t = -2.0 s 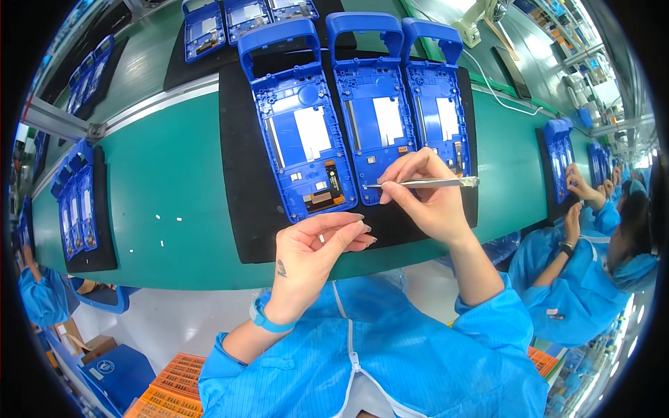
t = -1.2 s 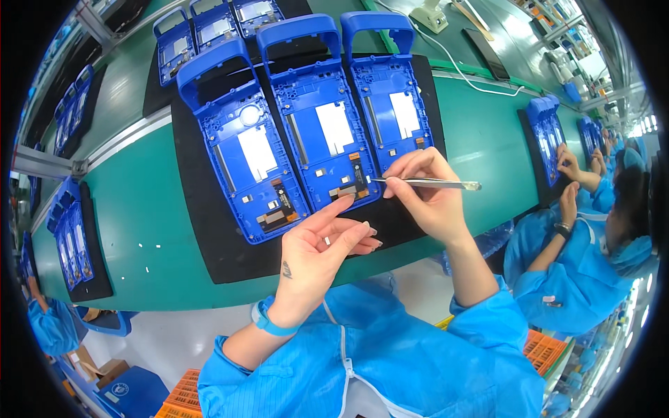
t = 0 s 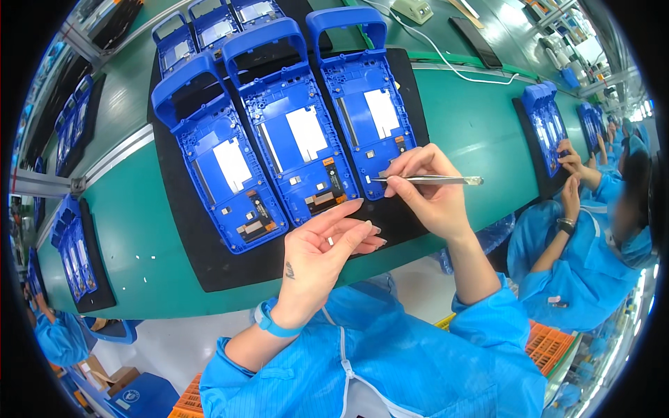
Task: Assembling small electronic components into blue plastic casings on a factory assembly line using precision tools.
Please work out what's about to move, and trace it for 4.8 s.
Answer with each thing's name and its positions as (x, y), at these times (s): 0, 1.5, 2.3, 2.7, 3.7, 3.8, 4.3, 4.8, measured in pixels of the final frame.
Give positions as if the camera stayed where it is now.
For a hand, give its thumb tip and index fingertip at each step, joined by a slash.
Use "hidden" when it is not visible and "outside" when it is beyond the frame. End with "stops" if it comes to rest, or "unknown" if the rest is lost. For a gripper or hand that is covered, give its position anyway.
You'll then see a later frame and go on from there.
metal tweezers: (431, 180) (430, 181) (464, 170) (465, 171) (462, 163) (464, 167) (460, 166) (456, 165)
black foam tray with three blue casings: (291, 157) (291, 157) (291, 157) (291, 157) (291, 157) (291, 157) (291, 157) (312, 158)
bunch of small white components: (330, 241) (330, 240) (363, 222) (363, 223) (365, 223) (364, 222) hidden hidden
left hand: (364, 228)/(361, 203) (362, 225)/(362, 204) (399, 209)/(385, 180) unknown
right hand: (394, 181)/(408, 174) (392, 182)/(405, 173) (433, 164)/(445, 162) (434, 167)/(446, 163) (436, 163)/(449, 160) (438, 168)/(453, 162) (464, 147)/(452, 161) (450, 173)/(454, 182)

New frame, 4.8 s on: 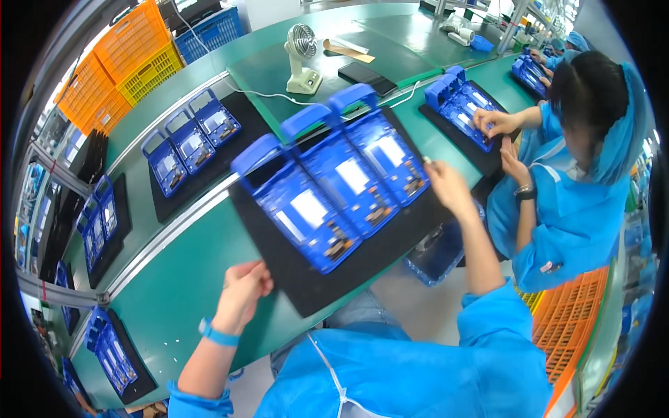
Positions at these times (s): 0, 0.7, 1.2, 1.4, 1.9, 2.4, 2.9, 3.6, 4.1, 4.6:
metal tweezers: (428, 161) (205, 191) (210, 187) (220, 219) (245, 321) (200, 337) (198, 336) (201, 349) (211, 322) (212, 320)
black foam tray with three blue casings: (199, 148) (199, 148) (189, 169) (198, 241) (226, 285) (203, 308) stops
left hand: (263, 264)/(268, 272) (118, 234)/(123, 235) (125, 247)/(124, 265) (143, 331)/(144, 346) (180, 368)/(180, 380) (186, 370)/(187, 364) (188, 369)/(191, 361) (195, 369)/(195, 359) (200, 366)/(203, 360) (204, 365)/(206, 357)
right hand: (427, 167)/(432, 173) (186, 184)/(188, 194) (209, 196)/(217, 189) (224, 225)/(232, 217) (219, 304)/(228, 292) (196, 350)/(194, 345) (196, 348)/(194, 344) (201, 364)/(197, 357) (207, 332)/(206, 327) (207, 331)/(207, 326)

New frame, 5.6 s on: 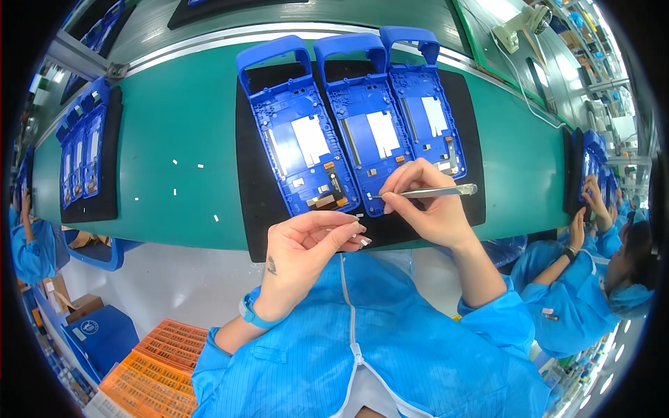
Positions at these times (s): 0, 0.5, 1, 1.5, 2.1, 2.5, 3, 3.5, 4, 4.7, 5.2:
metal tweezers: (426, 192) (428, 193) (429, 194) (426, 194) (471, 196) (463, 190) (465, 185) (467, 187) (461, 185) (468, 175) (470, 175)
bunch of small white components: (363, 240) (362, 256) (363, 251) (364, 253) (382, 252) (392, 238) (391, 235) (395, 232) (401, 230) (421, 222) (416, 217)
left hand: (350, 230)/(353, 218) (356, 242)/(360, 232) (352, 238)/(359, 227) (353, 240)/(360, 230) (378, 240)/(384, 230) (386, 225)/(396, 232) (383, 224)/(393, 229) (387, 224)/(397, 219) (393, 221)/(402, 215) (418, 212)/(423, 210) (411, 208)/(416, 203)
right hand: (389, 198)/(401, 194) (390, 197)/(403, 193) (392, 198)/(404, 196) (390, 199)/(401, 195) (441, 197)/(457, 191) (429, 188)/(442, 184) (431, 185)/(443, 181) (436, 189)/(448, 184) (428, 187)/(440, 181) (438, 174)/(447, 169) (438, 174)/(449, 170)

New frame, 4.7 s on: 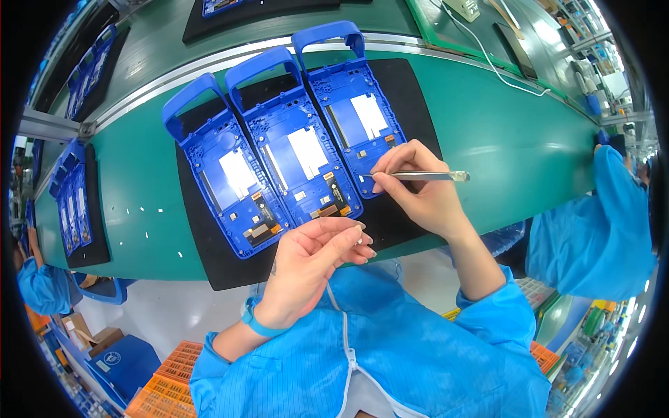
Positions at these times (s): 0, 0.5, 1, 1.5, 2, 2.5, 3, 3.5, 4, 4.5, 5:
metal tweezers: (418, 176) (420, 175) (424, 177) (427, 180) (458, 162) (456, 162) (454, 162) (504, 174) (462, 151) hidden hidden
black foam tray with three blue casings: (301, 167) (301, 167) (301, 167) (301, 167) (301, 167) (301, 167) (301, 167) (301, 167) (324, 161) stops
black foam tray with three blue casings: (256, 13) (256, 13) (256, 13) (256, 13) (256, 13) (256, 13) (256, 13) (256, 13) (256, 13) (256, 13) outside
bunch of small white components: (359, 240) (353, 235) (352, 235) (352, 222) (389, 217) (390, 217) (390, 218) hidden hidden hidden hidden
left hand: (352, 231)/(362, 226) (342, 227)/(353, 219) (342, 227)/(353, 220) (347, 223)/(355, 212) (385, 209)/(391, 194) (386, 208)/(391, 195) (385, 209)/(391, 196) (262, 214)/(274, 216) (203, 179)/(209, 184) (187, 31)/(190, 30) (174, 16)/(177, 27)

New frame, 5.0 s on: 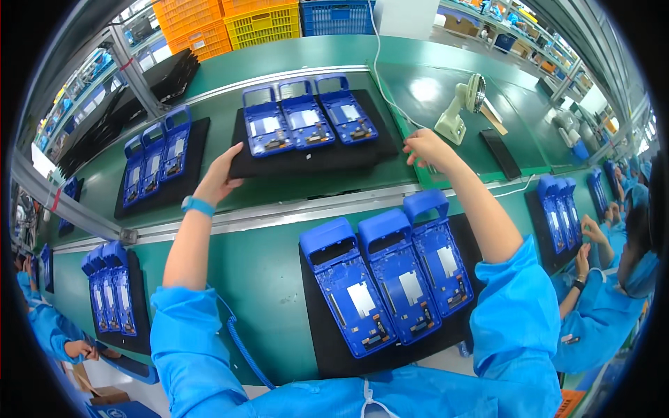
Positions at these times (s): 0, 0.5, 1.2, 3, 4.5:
metal tweezers: hidden hidden hidden (401, 350) (419, 322)
black foam tray with three blue casings: (308, 127) (285, 153) (380, 281) stops
bunch of small white components: hidden hidden hidden (320, 375) (349, 364)
left hand: (237, 145)/(240, 158) (196, 180)/(211, 183) (260, 340)/(265, 360) (339, 370)/(345, 360) (368, 358)/(368, 337)
right hand: (407, 142)/(404, 147) (378, 138)/(385, 124) (491, 266)/(488, 264) (374, 360)/(385, 352) (393, 327)/(402, 321)

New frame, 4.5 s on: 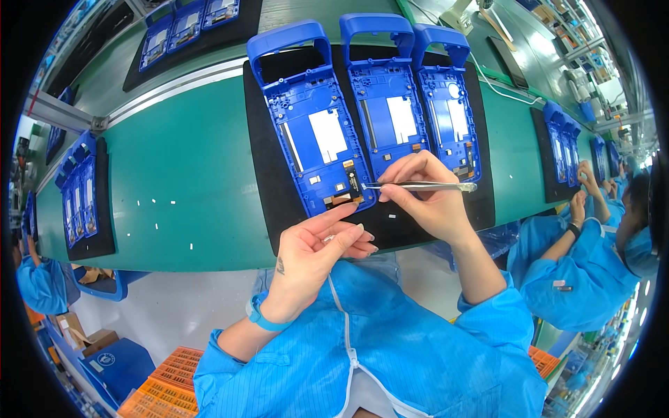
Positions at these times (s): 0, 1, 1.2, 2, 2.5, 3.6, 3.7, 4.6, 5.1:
metal tweezers: (422, 187) (440, 184) (443, 184) (477, 179) (476, 176) (489, 180) (489, 179) (495, 196) (509, 174)
bunch of small white components: (329, 238) (347, 232) (351, 231) (385, 221) (391, 216) (409, 210) (411, 210) (426, 205) (439, 198)
right hand: (389, 189)/(401, 181) (407, 184)/(419, 177) (410, 185)/(421, 178) (449, 175)/(460, 171) (447, 174)/(459, 169) (466, 175)/(476, 172) (464, 175)/(473, 173) (472, 197)/(484, 191) (491, 164)/(498, 166)

